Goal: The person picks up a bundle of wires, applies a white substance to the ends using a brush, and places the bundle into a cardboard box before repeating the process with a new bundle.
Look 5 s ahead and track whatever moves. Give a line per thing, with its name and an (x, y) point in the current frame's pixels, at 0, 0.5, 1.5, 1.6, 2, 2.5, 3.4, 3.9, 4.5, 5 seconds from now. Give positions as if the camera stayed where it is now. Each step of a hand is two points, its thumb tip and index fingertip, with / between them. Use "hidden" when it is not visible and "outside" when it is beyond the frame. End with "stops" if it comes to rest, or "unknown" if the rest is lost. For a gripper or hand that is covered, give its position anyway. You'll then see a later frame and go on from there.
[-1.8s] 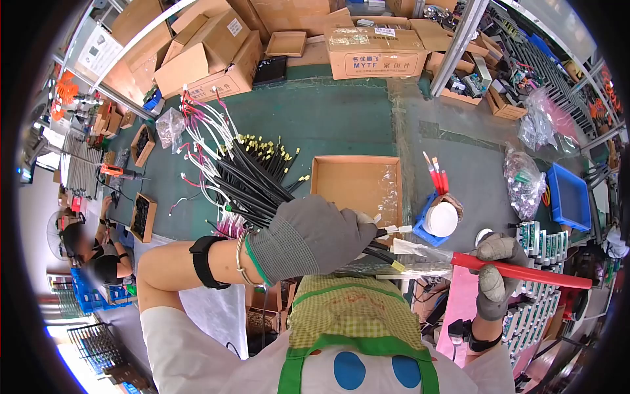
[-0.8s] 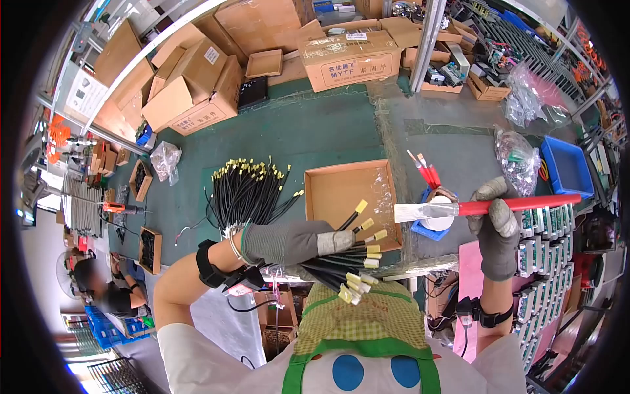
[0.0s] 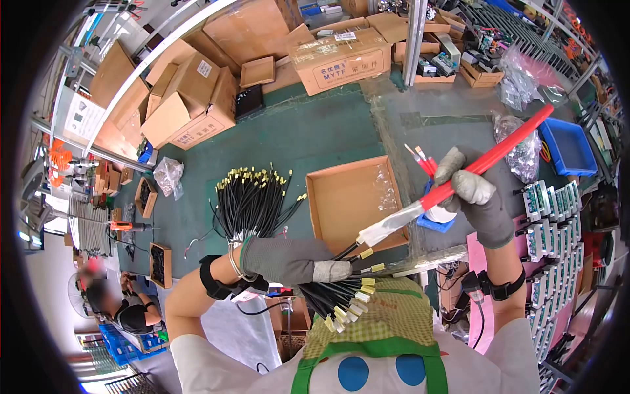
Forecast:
large red-handled brush: (461, 180) (496, 170) (514, 225) (506, 219) (474, 213) (454, 220) (238, 272) (246, 280) (239, 233) (217, 217)
bundle of black wires with yellow ends: (301, 283) (322, 229) (338, 202) stops
bundle of black wires with yellow ends: hidden hidden hidden hidden hidden (227, 225) (207, 227) (190, 248) (191, 259) (176, 262)
single black wire with yellow end: hidden hidden hidden hidden hidden hidden hidden hidden (237, 244) (214, 218)
left hand: (344, 274)/(326, 281) (366, 221)/(369, 226) (368, 200)/(359, 175) (337, 205)/(321, 186) (242, 230)/(225, 223) (239, 223)/(230, 222) (207, 223)/(210, 222) (193, 245)/(196, 246) (194, 257)/(197, 255) (177, 255)/(182, 261)
right hand: (453, 176)/(440, 179) (498, 161)/(485, 161) (517, 219)/(508, 213) (510, 214)/(501, 209) (478, 206)/(468, 205) (458, 213)/(447, 210) (239, 273)/(240, 267) (249, 277)/(247, 273) (236, 250)/(234, 247) (209, 229)/(212, 231)

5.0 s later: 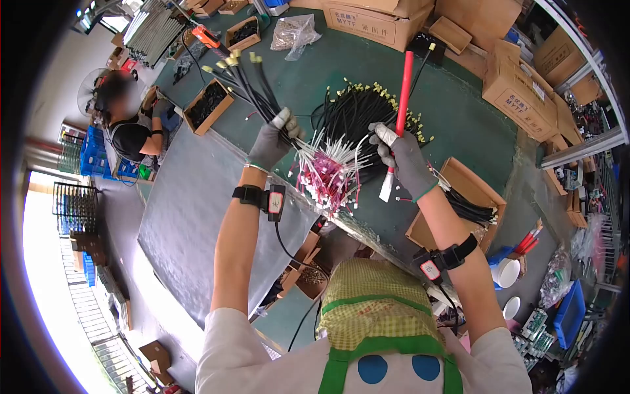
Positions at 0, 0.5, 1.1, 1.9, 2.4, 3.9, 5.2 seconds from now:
large red-handled brush: (401, 126) (422, 130) (428, 125) (533, 156) (548, 167) (596, 230) (578, 240)
bundle of black wires with yellow ends: (279, 121) (282, 120) (335, 110) (485, 187) (522, 213) (515, 243) (520, 246)
single black wire with yellow end: (396, 123) (412, 118) (415, 124) hidden hidden hidden hidden
left hand: (289, 116)/(287, 127) (293, 112)/(295, 114) (344, 118)/(353, 121) (479, 219)/(479, 216) (529, 230)/(524, 227) (523, 245)/(516, 258) (544, 233)/(535, 232)
right hand: (379, 128)/(373, 132) (405, 134)/(398, 140) (407, 131)/(400, 141) (534, 165)/(506, 165) (537, 196)/(531, 183) (592, 207)/(586, 197) (550, 263)/(561, 220)

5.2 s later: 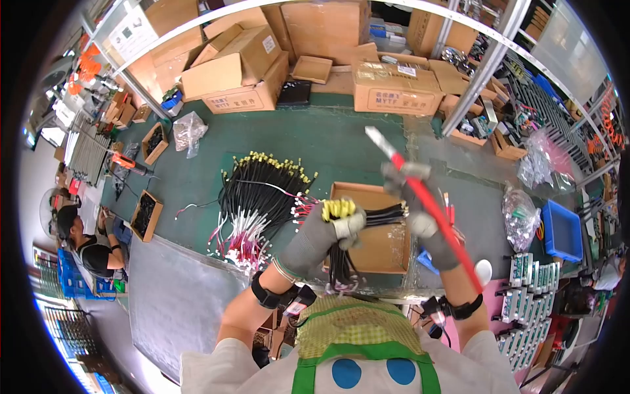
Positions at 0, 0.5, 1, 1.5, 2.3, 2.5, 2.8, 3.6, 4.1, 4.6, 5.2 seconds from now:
large red-handled brush: (423, 197) (398, 240) (472, 210) (453, 253) (472, 261) (468, 257) (467, 254) (499, 250) (472, 256) (492, 258) (501, 285)
bundle of black wires with yellow ends: (340, 241) (367, 217) (376, 254) (383, 261) (383, 267) (378, 269) (375, 266) (377, 257) (384, 254) (393, 243) (386, 253)
left hand: (363, 217)/(361, 220) (395, 217)/(391, 195) (400, 255)/(401, 253) (404, 262)/(402, 265) (402, 271)/(392, 267) (404, 272)/(393, 265) (400, 269)/(389, 269) (396, 263)/(391, 262) (404, 254)/(392, 260) (412, 246)/(399, 250) (407, 247)/(399, 256)
right hand: (386, 240)/(385, 194) (347, 240)/(353, 228) (451, 190)/(449, 168) (418, 244)/(432, 218) (443, 249)/(454, 227) (439, 255)/(452, 229) (442, 257)/(449, 227) (496, 239)/(488, 223) (463, 250)/(462, 258) (502, 253)/(491, 257) (491, 294)/(497, 279)

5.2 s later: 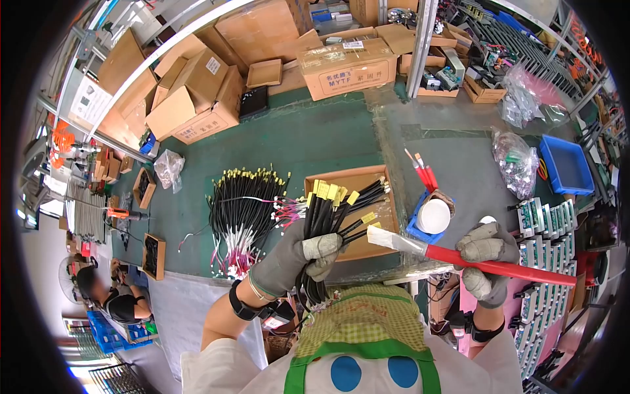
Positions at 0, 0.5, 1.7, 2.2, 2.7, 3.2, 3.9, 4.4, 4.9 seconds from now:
large red-handled brush: (472, 260) (490, 249) (465, 217) (499, 209) (484, 202) (480, 224) (463, 267) (482, 249) (463, 231)
bundle of black wires with yellow ends: (317, 246) (291, 260) (301, 219) (311, 232) (308, 237) (308, 254) (282, 267) (280, 257) (288, 247)
left hand: (336, 237)/(337, 246) (326, 277)/(344, 263) (320, 210)/(323, 206) (337, 229)/(331, 243) (333, 234)/(334, 216) (335, 257)/(334, 241) (314, 276)/(328, 275) (305, 269)/(311, 249) (314, 242)/(316, 238)
right hand: (459, 274)/(466, 254) (513, 255)/(501, 234) (450, 212)/(450, 224) (507, 203)/(494, 210) (505, 195)/(489, 191) (504, 224)/(487, 209) (480, 272)/(467, 250) (505, 257)/(490, 229) (483, 245)/(467, 217)

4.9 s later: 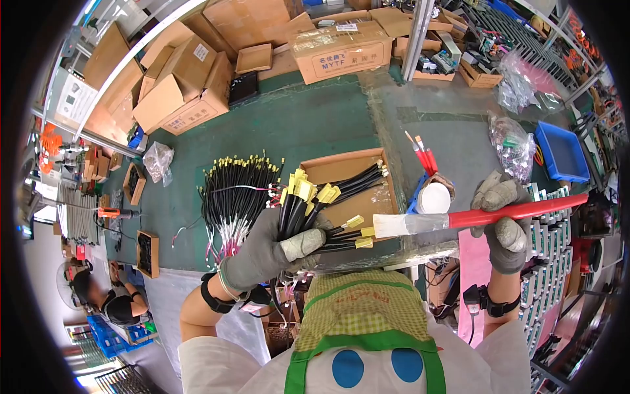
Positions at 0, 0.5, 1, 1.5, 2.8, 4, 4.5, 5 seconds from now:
large red-handled brush: (482, 217) (482, 224) (503, 198) (476, 208) (517, 230) (505, 189) (478, 205) (471, 198)
bundle of black wires with yellow ends: (294, 240) (298, 248) (309, 239) (317, 253) (305, 262) (306, 238) (312, 248) (315, 248)
left hand: (323, 233)/(324, 228) (327, 244)/(329, 236) (332, 222)/(344, 208) (349, 250)/(343, 217) (343, 286)/(345, 257) (336, 235)/(335, 208) (344, 244)/(339, 234) (347, 243)/(346, 220)
right hand: (504, 232)/(484, 202) (493, 244)/(478, 211) (492, 191)/(487, 192) (464, 200)/(460, 207) (520, 241)/(504, 219) (534, 184)/(514, 174) (500, 221)/(477, 187) (476, 215)/(459, 192)

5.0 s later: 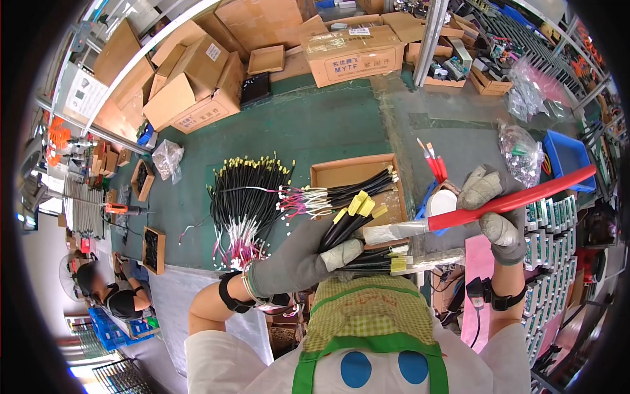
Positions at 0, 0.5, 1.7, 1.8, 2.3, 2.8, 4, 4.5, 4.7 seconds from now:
large red-handled brush: (482, 210) (500, 197) (502, 210) (512, 202) (496, 183) (444, 223) (434, 234) (497, 198) (491, 238)
bundle of black wires with yellow ends: (329, 253) (327, 253) (326, 254) (324, 248) (326, 257) (335, 271) (332, 262) (320, 257) (321, 256)
left hand: (361, 250)/(360, 227) (352, 246)/(357, 215) (355, 256)/(345, 227) (350, 240)/(344, 204) (354, 251)/(360, 221) (363, 274)/(359, 253) (359, 260)/(361, 239) (345, 249)/(352, 236) (346, 249)/(355, 243)
right hand: (486, 227)/(471, 203) (526, 193)/(507, 177) (513, 212)/(500, 191) (527, 201)/(513, 183) (514, 189)/(499, 165) (401, 255)/(395, 210) (389, 235)/(377, 214) (530, 208)/(505, 183) (518, 255)/(501, 224)

